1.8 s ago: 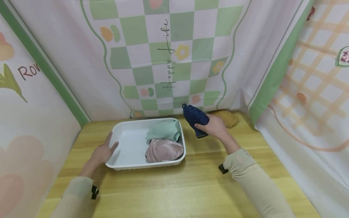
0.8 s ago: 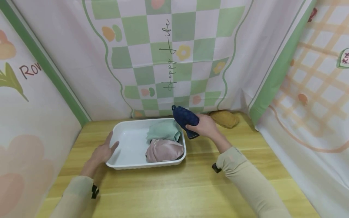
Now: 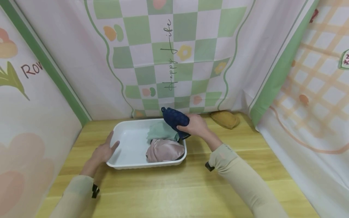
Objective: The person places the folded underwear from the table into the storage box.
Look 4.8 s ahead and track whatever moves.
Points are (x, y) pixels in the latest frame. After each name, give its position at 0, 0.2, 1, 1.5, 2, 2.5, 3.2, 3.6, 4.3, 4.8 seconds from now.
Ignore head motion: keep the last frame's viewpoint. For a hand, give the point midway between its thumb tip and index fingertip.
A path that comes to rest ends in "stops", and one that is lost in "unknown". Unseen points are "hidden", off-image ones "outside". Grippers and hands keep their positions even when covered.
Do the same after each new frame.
navy blue folded underwear: (176, 121) (173, 121) (163, 122) (157, 122) (152, 123) (146, 124) (139, 127) (137, 129) (133, 131) (134, 136)
right hand: (187, 123) (184, 123) (176, 126) (171, 126) (166, 125) (161, 126) (153, 128) (151, 128) (147, 130) (143, 128)

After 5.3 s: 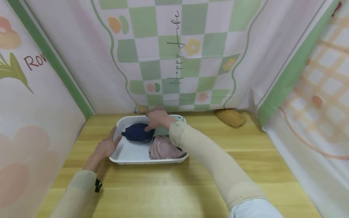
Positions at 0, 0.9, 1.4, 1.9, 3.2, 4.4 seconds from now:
right hand: (153, 123) (163, 120) (173, 116) (179, 114) (194, 114) (206, 113)

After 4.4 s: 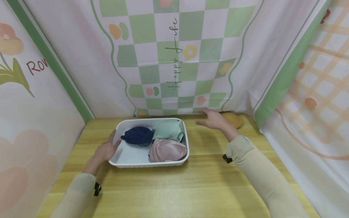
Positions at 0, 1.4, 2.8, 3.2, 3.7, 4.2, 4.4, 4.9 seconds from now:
right hand: (204, 116) (217, 116) (228, 117) (230, 117) (233, 117) (236, 118) stops

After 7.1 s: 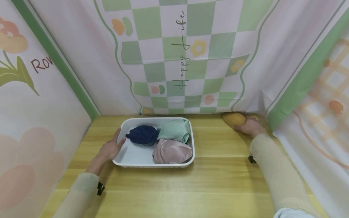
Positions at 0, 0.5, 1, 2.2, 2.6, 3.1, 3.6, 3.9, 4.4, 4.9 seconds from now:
mustard yellow folded underwear: (234, 119) (233, 120) (233, 120) (226, 122) (224, 124) (221, 126) (220, 126) stops
right hand: (246, 122) (246, 123) (245, 125) (241, 127) (237, 126) (236, 128) (235, 130) stops

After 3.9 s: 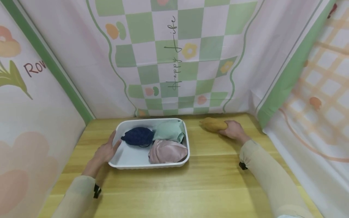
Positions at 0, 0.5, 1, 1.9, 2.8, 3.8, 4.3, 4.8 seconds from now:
mustard yellow folded underwear: (214, 125) (213, 125) (212, 123) (208, 119) (199, 114) (183, 113) (175, 114) (168, 115)
right hand: (228, 130) (227, 130) (226, 129) (220, 125) (211, 121) (197, 121) (190, 121) (183, 122)

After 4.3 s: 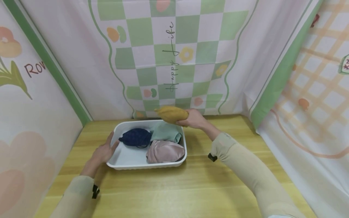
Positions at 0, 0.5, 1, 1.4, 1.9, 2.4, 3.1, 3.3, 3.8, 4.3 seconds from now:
mustard yellow folded underwear: (173, 114) (166, 115) (159, 117) (153, 118) (147, 120) (139, 123) (134, 127) (136, 132) (137, 135) (137, 135)
right hand: (187, 122) (180, 122) (173, 123) (168, 124) (162, 125) (156, 127) (150, 130) (149, 129) (149, 127) (154, 122)

